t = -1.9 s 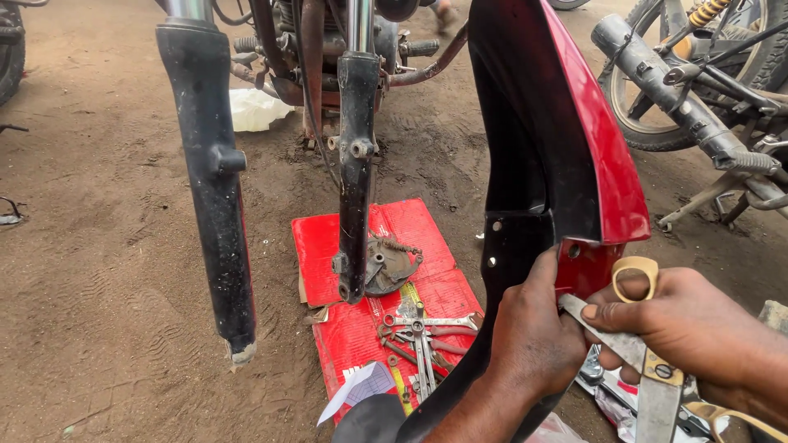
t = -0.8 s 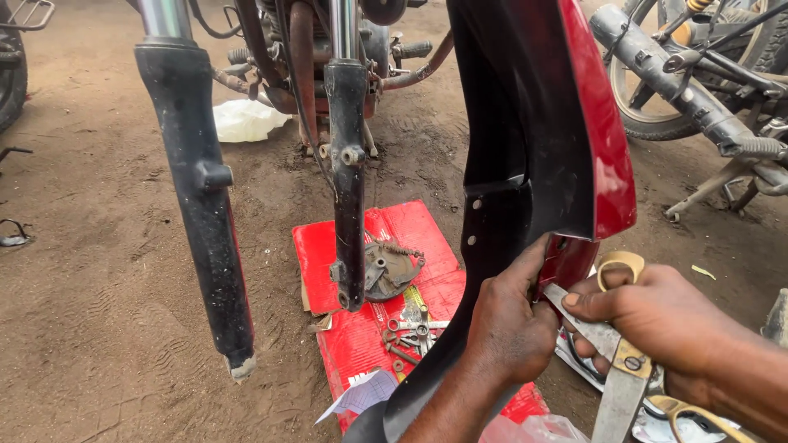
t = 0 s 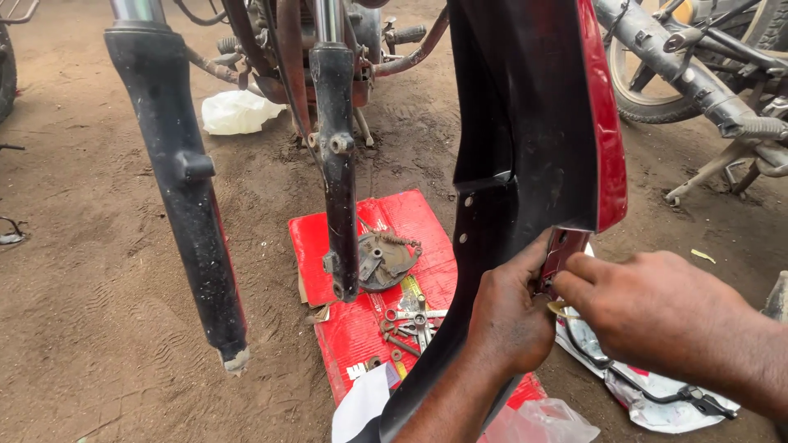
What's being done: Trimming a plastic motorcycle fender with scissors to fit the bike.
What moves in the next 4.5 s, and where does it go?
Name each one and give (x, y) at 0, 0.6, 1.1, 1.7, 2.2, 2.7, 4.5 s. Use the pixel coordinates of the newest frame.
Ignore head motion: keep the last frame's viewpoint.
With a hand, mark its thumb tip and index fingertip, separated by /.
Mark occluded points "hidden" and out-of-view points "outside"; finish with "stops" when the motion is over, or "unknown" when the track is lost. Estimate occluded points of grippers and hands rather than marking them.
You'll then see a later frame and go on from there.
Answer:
red and black motorcycle fender: (523, 203) (514, 206) (507, 211) (509, 215) (513, 223) (526, 254) (542, 173)
brass-handled scissors: (561, 308) (542, 290) (634, 319) (613, 358) (659, 333) (657, 324) hidden
left hand: (553, 296)/(573, 230) (537, 297)/(558, 231) (537, 302)/(551, 241) (536, 296)/(551, 235) (511, 277)/(514, 214) (484, 242)/(501, 239) (571, 290)/(570, 219)
right hand: (592, 312)/(578, 292) (576, 305)/(563, 285) (575, 327)/(565, 305) (561, 311)/(567, 314) (608, 264)/(599, 275) (596, 267)/(601, 270) unknown

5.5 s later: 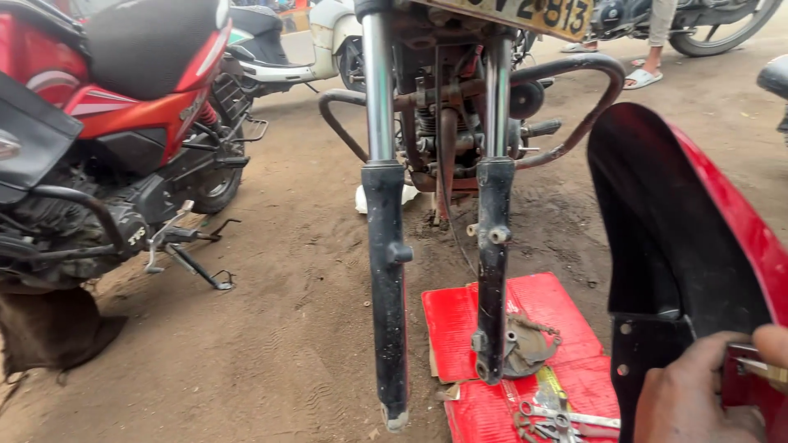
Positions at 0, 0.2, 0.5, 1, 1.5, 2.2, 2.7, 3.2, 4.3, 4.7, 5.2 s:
red and black motorcycle fender: (696, 283) (739, 298) (705, 321) (725, 309) (725, 323) (734, 344) (738, 380) (664, 376) (561, 397) (531, 415) (525, 415)
brass-handled scissors: hidden outside (785, 377) outside outside outside outside outside outside stops
left hand: (738, 409)/(747, 342) (765, 420)/(774, 357) (754, 420)/(755, 347) (751, 423)/(767, 349) (756, 435)/(775, 363) (736, 400)/(721, 335) (640, 335)/(675, 355) (654, 329)/(642, 316) (543, 392)/(546, 401) (496, 438)/(487, 439) (479, 420)/(481, 431)

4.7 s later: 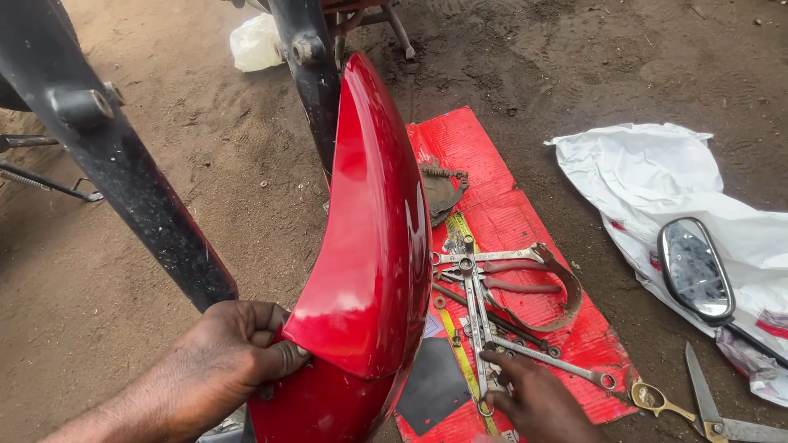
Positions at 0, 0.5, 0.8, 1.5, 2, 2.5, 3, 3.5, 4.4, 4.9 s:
red and black motorcycle fender: (363, 308) (359, 307) (355, 289) (393, 245) (686, 93) (647, 6) (604, 9) (635, 57) outside (623, 1)
long steel spanner: (477, 332) (521, 340) (550, 360) hidden hidden hidden hidden hidden hidden hidden
small metal bolt with washer: hidden hidden hidden hidden (608, 234) (678, 167) (647, 175) (622, 195) (485, 92) (478, 118)
left hand: (306, 351)/(305, 349) (288, 332)/(303, 338) (279, 291)/(306, 317) (306, 344)/(340, 260) (592, 223)/(625, 125) (653, 139)/outside (622, 153)/(648, 11) (585, 170)/(608, 69) (471, 43)/(498, 5) (467, 98)/(500, 63)
right hand: (490, 397)/(490, 366) (556, 395)/(552, 381) (494, 353)/(493, 333) (466, 314)/(458, 288) (646, 253)/(634, 223) (736, 177)/(732, 145) (660, 239)/(684, 186) (608, 231)/(708, 144) outside/(746, 24) (745, 39)/outside

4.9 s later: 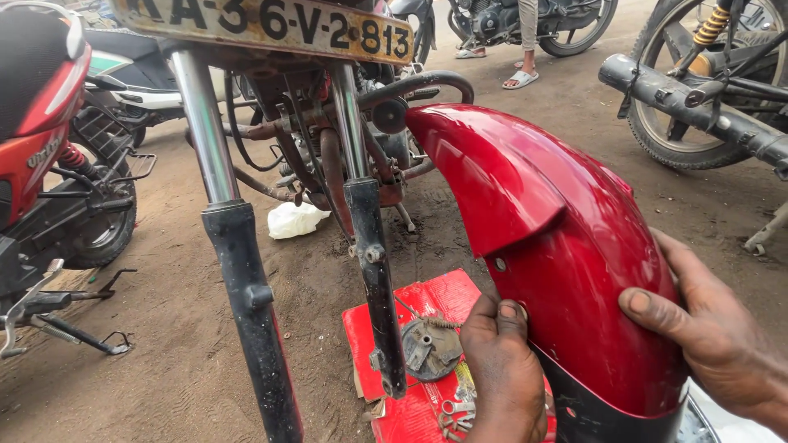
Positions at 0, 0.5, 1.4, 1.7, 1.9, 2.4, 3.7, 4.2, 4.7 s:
red and black motorcycle fender: (579, 265) (596, 288) (606, 307) (643, 316) (603, 321) (563, 383) (528, 378) (530, 376) (534, 322)
small metal bolt with washer: (522, 313) (539, 316) (573, 354) (636, 383) (649, 404) outside outside outside hidden
left hand: (515, 302)/(529, 287) (529, 301)/(543, 318) (569, 342)/(566, 323) (633, 376)/(625, 345) (640, 399)/(630, 377) (592, 424)/(554, 389) (580, 432)/(547, 397) (596, 434)/(575, 405) (549, 371)/(545, 357)
right hand: (631, 291)/(635, 246) (664, 290)/(661, 261) (672, 286)/(662, 272) (674, 430)/(657, 435) (681, 420)/(642, 398) (628, 439)/(609, 437) outside outside outside

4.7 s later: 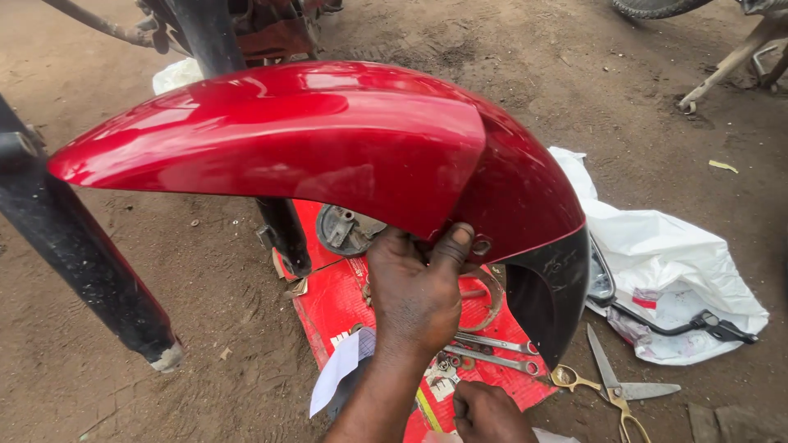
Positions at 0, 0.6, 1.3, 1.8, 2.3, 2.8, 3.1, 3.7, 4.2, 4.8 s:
red and black motorcycle fender: (449, 166) (531, 150) (605, 241) (571, 184) (588, 197) (570, 225) (568, 230) (554, 222) (529, 214) (499, 201)
brass-handled scissors: (614, 393) (666, 388) outside (758, 373) (746, 351) (685, 364) (702, 318) (687, 317) (671, 294) (646, 319)
left hand: (464, 228)/(461, 211) (520, 205)/(519, 186) (621, 277)/(604, 224) (616, 319)/(615, 250) (625, 325)/(616, 261) (598, 334)/(589, 275) (600, 329)/(589, 284) (591, 319)/(582, 276) (579, 305)/(571, 274) (567, 312)/(550, 271)
right hand: (464, 418)/(469, 409) (609, 411)/(641, 372) outside (752, 373)/(676, 315) (682, 349)/(662, 319) (684, 384)/(623, 335) (661, 354)/(609, 318) (650, 371)/(612, 334) (631, 341)/(607, 314) (625, 316)/(602, 287)

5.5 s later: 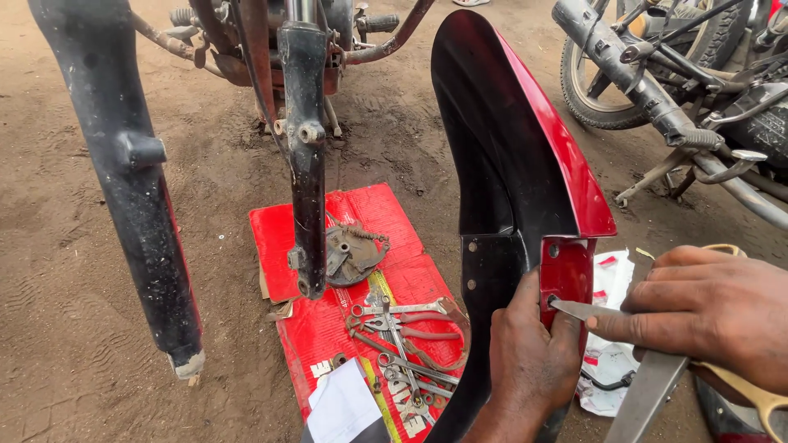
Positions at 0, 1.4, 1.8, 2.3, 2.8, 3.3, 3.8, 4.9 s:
red and black motorcycle fender: (523, 234) (514, 246) (511, 244) (507, 243) (537, 235) (519, 244) (512, 253) (503, 251)
brass-handled scissors: (671, 347) (617, 346) (620, 314) (622, 338) (614, 357) (616, 319) (614, 316) (597, 330)
left hand: (567, 310)/(565, 280) (572, 320)/(555, 299) (547, 318)/(550, 301) (535, 334)/(517, 266) (559, 330)/(541, 259) (544, 334)/(527, 266) (538, 329)/(522, 266) (534, 333)/(518, 273)
right hand: (655, 348)/(597, 320) (582, 331)/(570, 321) (580, 320)/(572, 324) (604, 331)/(583, 342) (609, 354)/(561, 324) (585, 334)/(555, 307) (571, 335)/(555, 317) (570, 318)/(554, 327)

